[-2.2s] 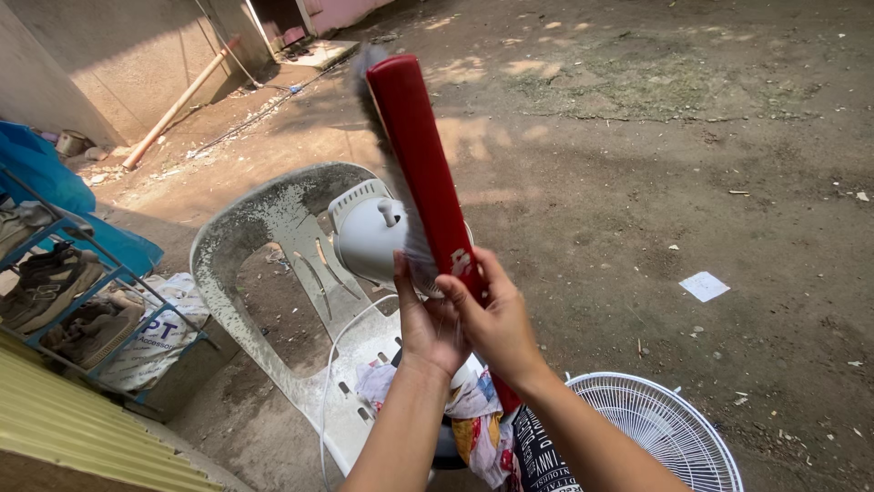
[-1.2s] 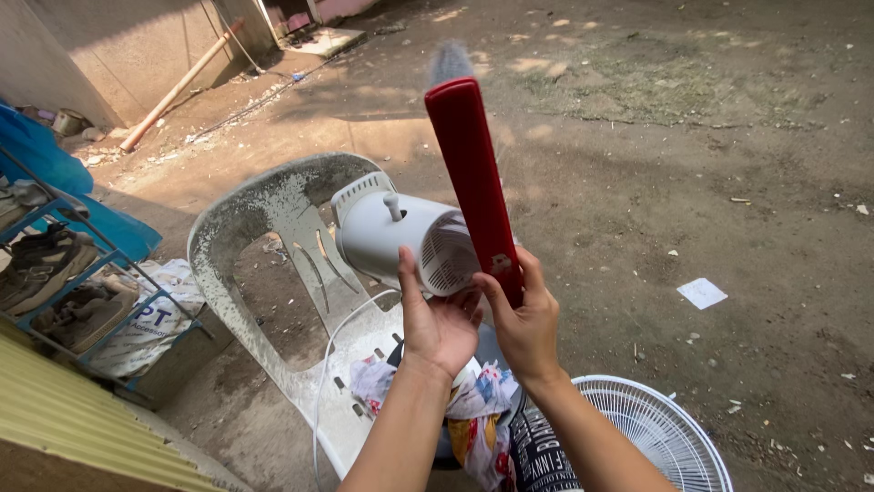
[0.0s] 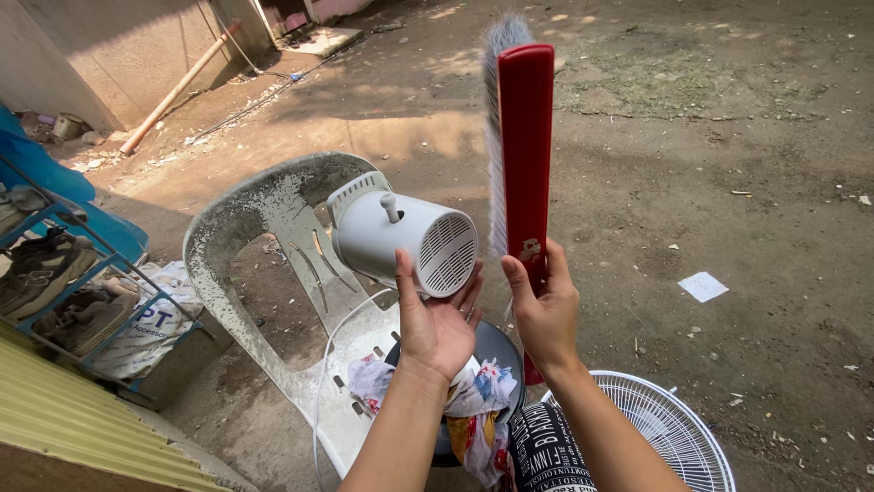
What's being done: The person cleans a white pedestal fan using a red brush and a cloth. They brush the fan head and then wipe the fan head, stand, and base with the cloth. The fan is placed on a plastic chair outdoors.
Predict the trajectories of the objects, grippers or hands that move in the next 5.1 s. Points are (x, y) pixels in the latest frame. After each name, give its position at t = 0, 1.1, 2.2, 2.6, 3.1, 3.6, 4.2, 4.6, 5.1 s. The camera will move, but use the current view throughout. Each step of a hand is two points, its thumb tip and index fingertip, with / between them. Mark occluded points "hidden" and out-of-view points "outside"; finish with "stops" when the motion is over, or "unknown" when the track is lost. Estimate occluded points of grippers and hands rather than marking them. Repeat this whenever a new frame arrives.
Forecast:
red hand brush: (523, 205) (479, 238) (511, 219) (549, 201) (506, 217) (510, 215) (468, 182) (487, 175) (497, 192)
white pedestal fan with black base: (421, 271) (414, 266) (423, 266) (424, 270) (430, 269) (415, 266) (398, 263) (405, 266) (395, 270)
left hand: (392, 260)/(461, 253) (395, 260)/(453, 252) (411, 261)/(464, 251) (402, 263)/(467, 253) (401, 261)/(456, 251) (383, 257)/(450, 246) (372, 256)/(440, 251) (374, 256)/(437, 249) (339, 263)/(422, 250)
right hand: (507, 261)/(518, 245) (484, 289)/(489, 274) (495, 275)/(506, 264) (524, 249)/(534, 240) (497, 267)/(507, 253) (499, 261)/(509, 253) (473, 269)/(468, 263) (481, 244)/(484, 237) (489, 245)/(498, 234)

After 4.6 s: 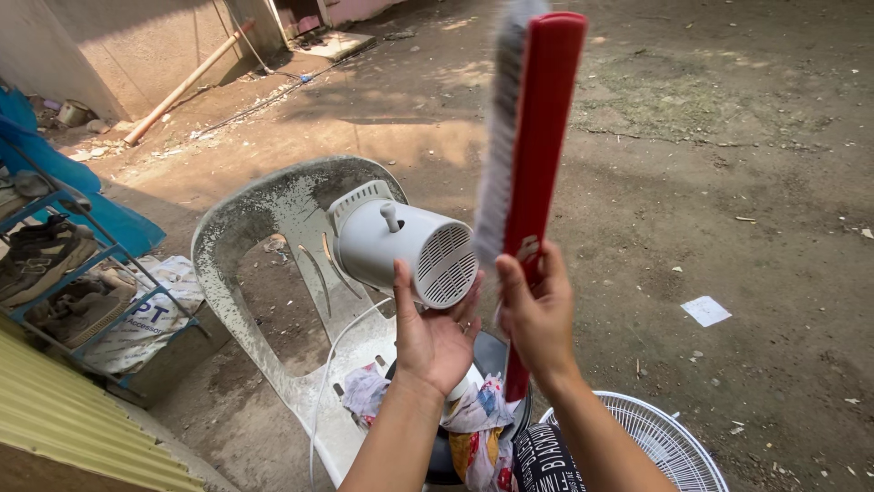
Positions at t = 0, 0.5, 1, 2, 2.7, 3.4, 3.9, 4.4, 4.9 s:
red hand brush: (526, 198) (537, 217) (467, 212) (311, 341) (374, 378) (367, 415) stops
floral cloth: (471, 424) (471, 424) (471, 424) (471, 424) (471, 424) (485, 298) (402, 229) (437, 291) (442, 317)
white pedestal fan with black base: (421, 280) (411, 284) (410, 287) (417, 287) (417, 287) (405, 310) (406, 302) (407, 312) (413, 312)
left hand: (393, 270)/(455, 265) (357, 275)/(440, 265) (361, 276)/(441, 274) (353, 340)/(388, 329) (389, 362)/(371, 369) (354, 207)/(321, 204) (355, 213)/(339, 193) (352, 221)/(349, 199) (357, 220)/(352, 198)
right hand: (504, 264)/(506, 256) (513, 266)/(521, 254) (463, 270)/(476, 246) (337, 391)/(357, 352) (401, 412)/(399, 385) (502, 269)/(504, 250) (392, 205)/(384, 200) (434, 246)/(420, 240) (428, 255)/(414, 263)

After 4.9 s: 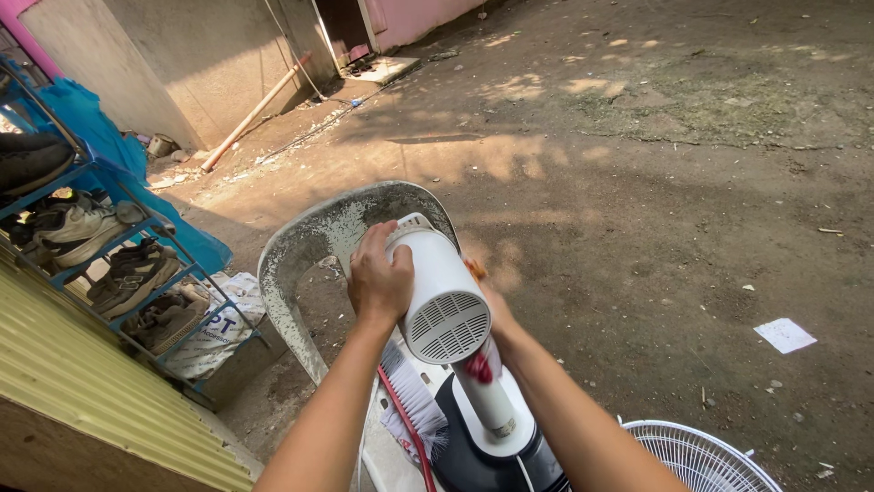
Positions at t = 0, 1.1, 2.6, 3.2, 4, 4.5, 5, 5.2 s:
floral cloth: (482, 348) (448, 357) (441, 411) (428, 411) (461, 408) (486, 414) (441, 378) (410, 369)
white pedestal fan with black base: (452, 342) (464, 328) (456, 338) (456, 339) (458, 343) (461, 343) (464, 330) (459, 332)
left hand: (397, 248)/(392, 226) (409, 246)/(393, 224) (402, 240)/(382, 223) (403, 239)/(380, 222) (404, 240)/(383, 223) (408, 242)/(385, 222) (404, 237)/(381, 218) (402, 235)/(376, 217)
right hand: (466, 280)/(451, 287) (432, 372)/(443, 333) (471, 353)/(469, 336) (455, 345)/(458, 331) (490, 356)/(481, 360) (485, 344)/(466, 359) (451, 369)/(471, 340) (421, 352)/(446, 324)

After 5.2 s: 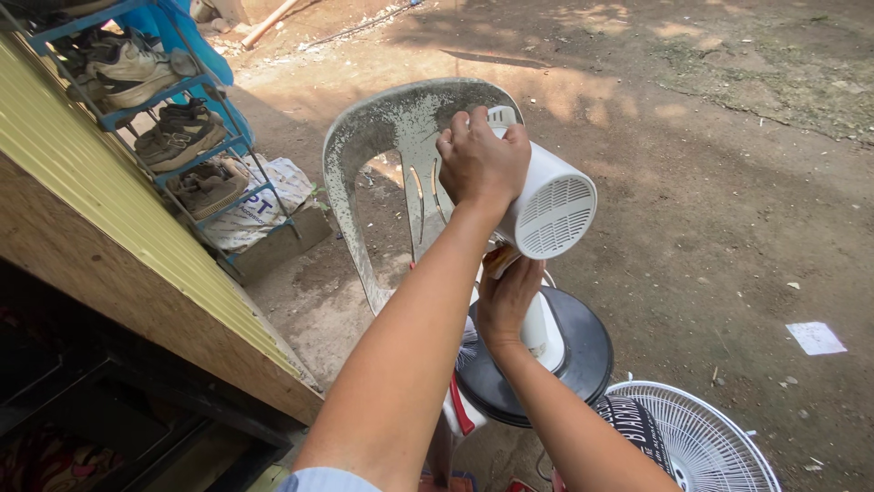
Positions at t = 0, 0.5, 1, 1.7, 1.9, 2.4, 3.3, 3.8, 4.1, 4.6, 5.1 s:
floral cloth: (501, 261) (498, 263) (518, 300) (510, 297) (522, 318) (530, 305) (555, 374) (581, 367) (577, 357) (576, 313) (574, 340)
white pedestal fan with black base: (538, 246) (539, 248) (536, 252) (534, 253) (539, 245) (517, 249) (518, 255) (521, 253) (526, 242) (514, 245) (512, 249)
left hand: (508, 133)/(480, 111) (508, 133)/(482, 110) (510, 133)/(484, 113) (510, 127)/(482, 114) (478, 143)/(487, 134) (527, 264)/(498, 255) (547, 263)/(526, 249) (544, 262)/(525, 252) (543, 258)/(508, 245) (541, 254)/(503, 239) (535, 259)/(511, 250)
right hand: (488, 261)/(520, 239) (487, 255)/(535, 236) (498, 296)/(545, 269) (494, 272)/(526, 251) (507, 310)/(540, 286) (541, 264)/(530, 265) (559, 332)/(551, 328) (530, 308)/(520, 291) (520, 304)/(516, 284) (576, 343)/(566, 318) (542, 292)/(532, 267)

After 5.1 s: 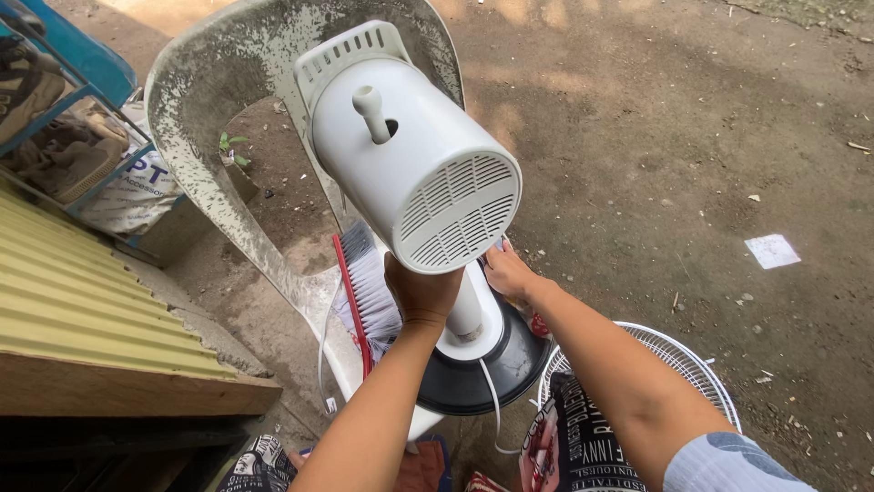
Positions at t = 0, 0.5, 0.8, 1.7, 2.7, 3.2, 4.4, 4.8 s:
floral cloth: (526, 312) (515, 313) (499, 258) (519, 356) (524, 271) (523, 298) (534, 286) (517, 315)
white pedestal fan with black base: (434, 232) (435, 231) (434, 233) (432, 234) (433, 218) (427, 213) (419, 217) (407, 215)
left hand: (464, 243)/(433, 234) (466, 241)/(423, 227) (464, 242)/(424, 230) (458, 242)/(410, 235) (457, 235)/(408, 227) (452, 231)/(404, 223) (454, 232)/(400, 221) (453, 225)/(401, 210)
right hand: (487, 260)/(474, 231) (528, 338)/(512, 296) (490, 277)/(477, 251) (512, 357)/(525, 334) (479, 263)/(457, 237) (486, 295)/(473, 256) (490, 261)/(485, 237) (519, 317)/(530, 289)

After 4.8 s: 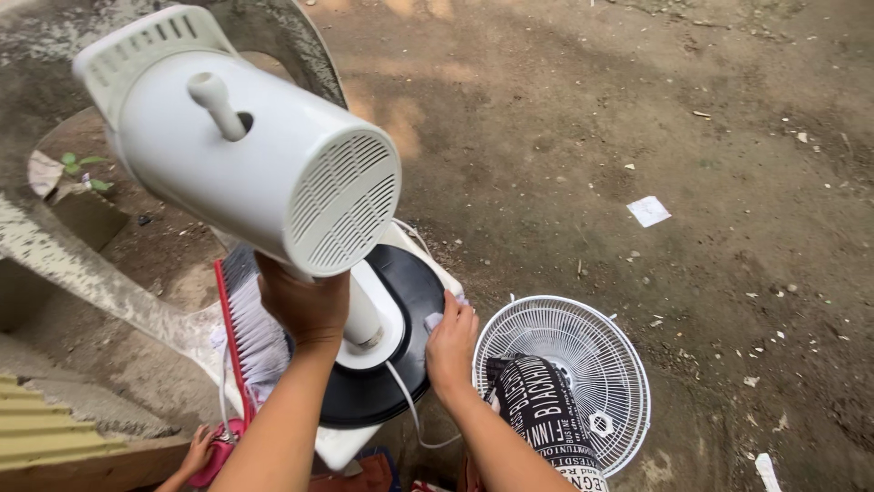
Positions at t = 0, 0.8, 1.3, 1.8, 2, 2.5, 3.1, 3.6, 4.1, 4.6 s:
floral cloth: (440, 318) (462, 291) (461, 340) (436, 258) (424, 251) (406, 344) (445, 279) (416, 311) (419, 270) (444, 300)
left hand: (349, 237)/(286, 227) (350, 238)/(305, 232) (346, 235)/(309, 234) (345, 236)/(315, 236) (345, 240)/(312, 238) (338, 237)/(304, 236) (335, 240)/(299, 237) stops
right hand: (442, 320)/(450, 290) (406, 255)/(413, 235) (431, 341)/(445, 313) (362, 245)/(360, 231) (370, 269)/(371, 246) (405, 389)/(408, 354) (424, 274)/(425, 253) (428, 344)/(422, 322) (362, 265)/(350, 255) (395, 291)/(396, 280)

